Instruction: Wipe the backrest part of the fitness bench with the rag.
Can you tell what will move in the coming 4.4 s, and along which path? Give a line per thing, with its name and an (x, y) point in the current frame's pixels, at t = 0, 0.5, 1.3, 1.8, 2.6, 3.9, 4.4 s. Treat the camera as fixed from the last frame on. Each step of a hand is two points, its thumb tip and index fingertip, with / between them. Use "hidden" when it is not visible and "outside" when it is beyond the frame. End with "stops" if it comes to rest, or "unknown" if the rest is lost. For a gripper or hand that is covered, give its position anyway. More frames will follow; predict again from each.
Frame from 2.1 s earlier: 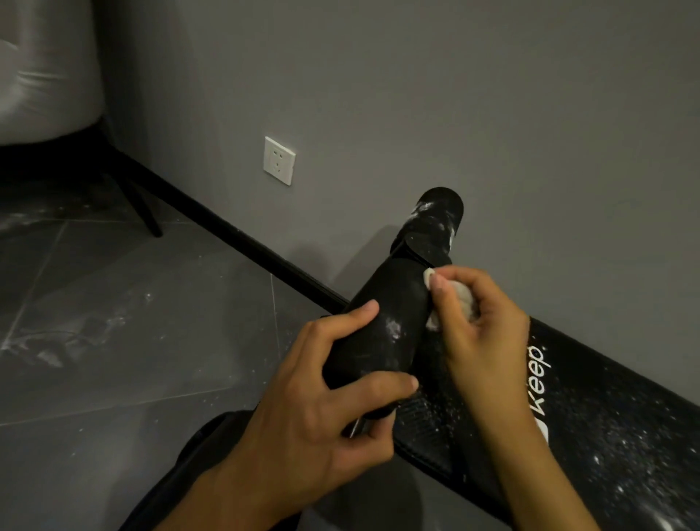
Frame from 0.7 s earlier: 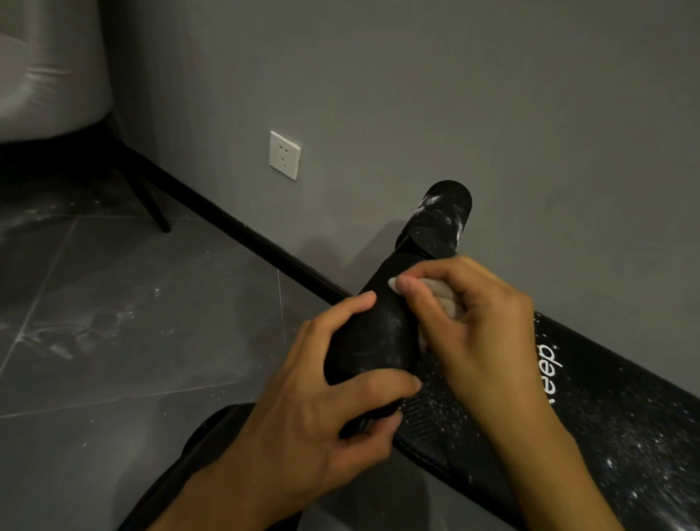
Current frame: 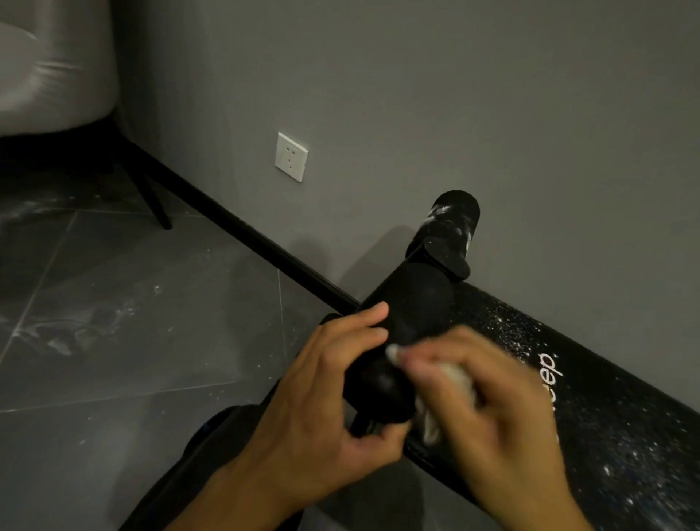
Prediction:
crumpled light gray rag: (443, 389) (412, 462) (441, 393) (438, 411) (462, 345) (481, 270) (489, 250)
left hand: (402, 410)/(389, 326) (416, 419)/(374, 324) (406, 421)/(374, 324) (407, 417)/(371, 339) (414, 420)/(399, 342) (456, 232)/(454, 223) (471, 241)/(461, 199)
right hand: (415, 360)/(400, 355) (374, 423)/(363, 427) (406, 369)/(398, 356) (399, 384)/(389, 372) (440, 319)/(435, 316) (475, 256)/(472, 247) (479, 237)/(473, 229)

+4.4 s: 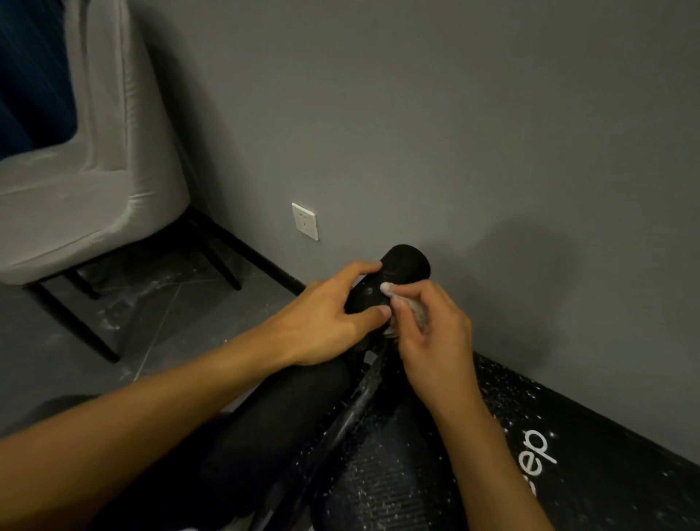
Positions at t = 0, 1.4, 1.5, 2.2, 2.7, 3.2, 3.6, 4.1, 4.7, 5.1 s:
crumpled light gray rag: (409, 312) (398, 301) (397, 314) (396, 286) (400, 272) (386, 302) (404, 269) (396, 284) (387, 304) (446, 265)
left hand: (387, 304)/(384, 259) (365, 314)/(380, 266) (369, 312)/(381, 265) (358, 312)/(385, 264) (352, 308)/(387, 253) (370, 307)/(388, 247) (363, 319)/(391, 251) stops
right hand: (397, 298)/(387, 292) (379, 289)/(375, 281) (379, 298)/(377, 290) (379, 275)/(372, 273) (386, 256)/(378, 258) (372, 293)/(364, 286) (391, 256)/(382, 257) (380, 270)/(373, 269) (378, 287)/(368, 287) (446, 236)/(491, 198)

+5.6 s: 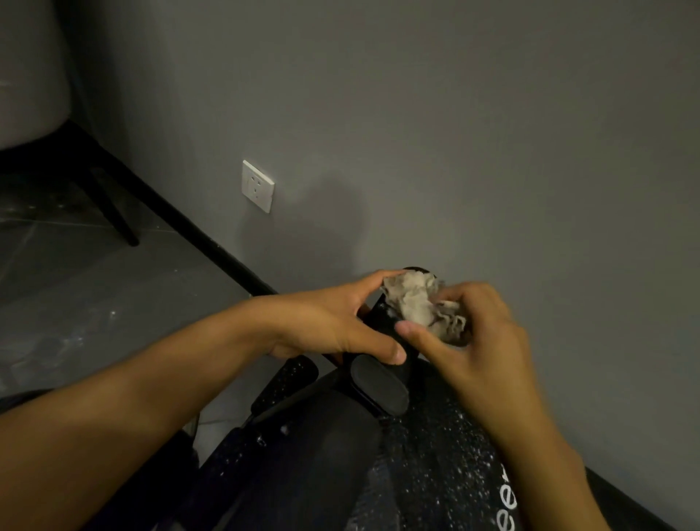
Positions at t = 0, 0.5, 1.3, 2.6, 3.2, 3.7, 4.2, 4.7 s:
crumpled light gray rag: (423, 305) (426, 341) (427, 354) (428, 342) (430, 281) (423, 278) (434, 314) (428, 348)
left hand: (402, 361)/(419, 280) (397, 364)/(421, 275) (398, 366)/(422, 275) (397, 366)/(420, 276) (403, 363)/(418, 277) (387, 366)/(411, 274) (390, 369)/(421, 277) (393, 367)/(424, 275)
right hand: (405, 325)/(429, 297) (403, 340)/(402, 337) (408, 356)/(394, 337) (411, 349)/(407, 320) (409, 278)/(413, 274) (407, 271)/(406, 275) (414, 318)/(408, 314) (406, 345)/(396, 340)

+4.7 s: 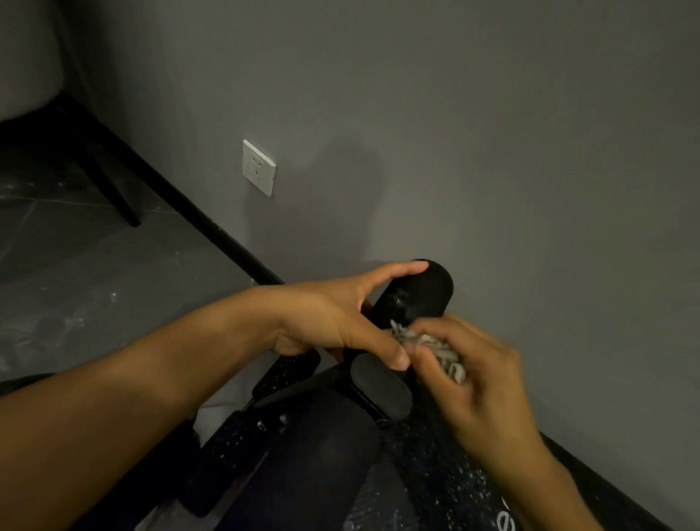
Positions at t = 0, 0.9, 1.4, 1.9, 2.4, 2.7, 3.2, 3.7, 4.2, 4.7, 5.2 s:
crumpled light gray rag: (433, 350) (424, 288) (440, 282) (457, 286) (426, 259) (420, 301) (422, 286) (423, 309) (420, 383) (419, 344) (419, 309)
left hand: (395, 368)/(432, 269) (401, 366)/(426, 264) (403, 362)/(425, 263) (405, 364)/(427, 265) (402, 362)/(422, 269) (404, 363)/(424, 263) (381, 350)/(425, 267) (383, 356)/(432, 268) (379, 349)/(425, 264) (387, 364)/(433, 268) (380, 346)/(423, 263)
right hand: (410, 346)/(399, 339) (405, 278)/(401, 282) (441, 260)/(452, 250) (448, 284)/(446, 279) (434, 261)/(433, 264) (419, 307)/(412, 305) (425, 288)/(415, 279) (428, 322)/(418, 315) (424, 385)/(407, 376) (418, 350)/(407, 347) (422, 314)/(416, 308)

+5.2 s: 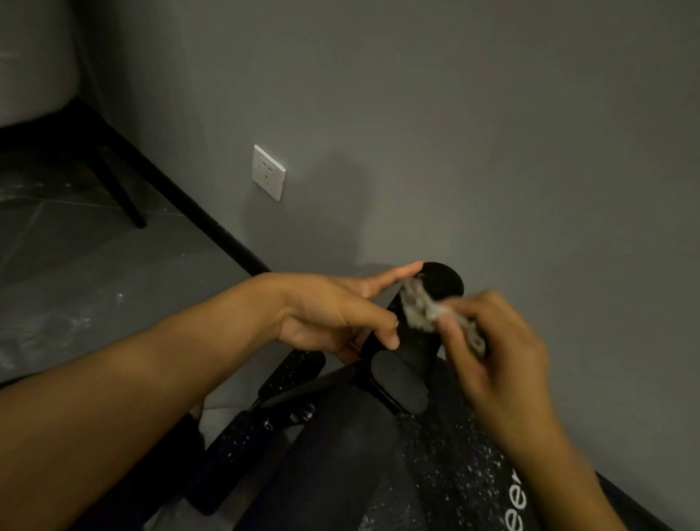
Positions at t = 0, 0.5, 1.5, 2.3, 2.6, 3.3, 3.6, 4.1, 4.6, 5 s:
crumpled light gray rag: (432, 313) (449, 298) (440, 282) (430, 329) (438, 316) (432, 300) (420, 325) (398, 302) (398, 284) (416, 280)
left hand: (393, 349)/(434, 269) (413, 372)/(442, 273) (412, 370)/(436, 278) (416, 372)/(437, 273) (417, 373)/(437, 275) (403, 360)/(436, 270) (402, 365)/(430, 274) (400, 360)/(423, 286) (423, 329)/(414, 193) (397, 286)/(415, 277)
right hand: (436, 318)/(429, 312) (440, 309)/(446, 304) (436, 286)/(437, 287) (426, 337)/(427, 341) (435, 320)/(433, 331) (433, 308)/(437, 309) (418, 331)/(407, 334) (396, 299)/(406, 313) (424, 263)/(403, 265) (453, 270)/(432, 251)

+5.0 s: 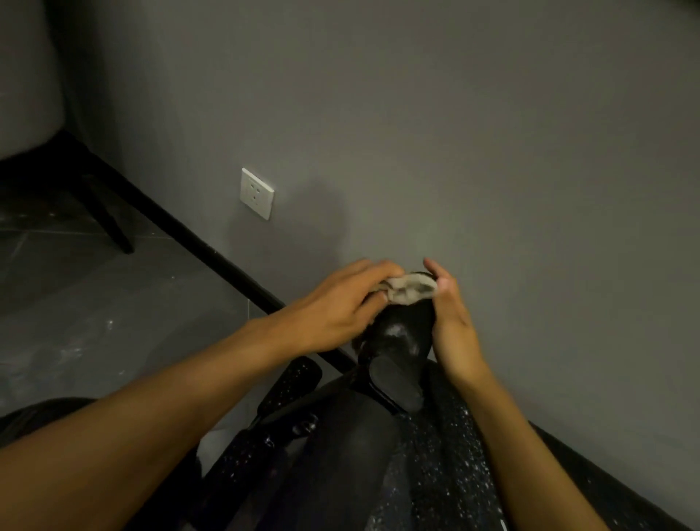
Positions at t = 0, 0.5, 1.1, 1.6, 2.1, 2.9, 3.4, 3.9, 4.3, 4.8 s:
crumpled light gray rag: (405, 289) (401, 330) (396, 295) (410, 282) (416, 281) (392, 342) (420, 298) (422, 344) (422, 333) (427, 329)
left hand: (387, 296)/(403, 286) (399, 332)/(413, 328) (383, 303)/(400, 301) (405, 288)/(416, 280) (409, 287)/(417, 279) (395, 344)/(406, 345) (413, 299)/(419, 295) (416, 337)/(423, 343) (412, 337)/(425, 343) (421, 327)/(429, 321)
right hand: (437, 278)/(418, 261) (433, 278)/(417, 278) (434, 280)/(416, 278) (435, 281)/(416, 282) (437, 281)/(415, 283) (440, 287)/(416, 278) (438, 284)/(417, 283) (436, 289)/(412, 289) stops

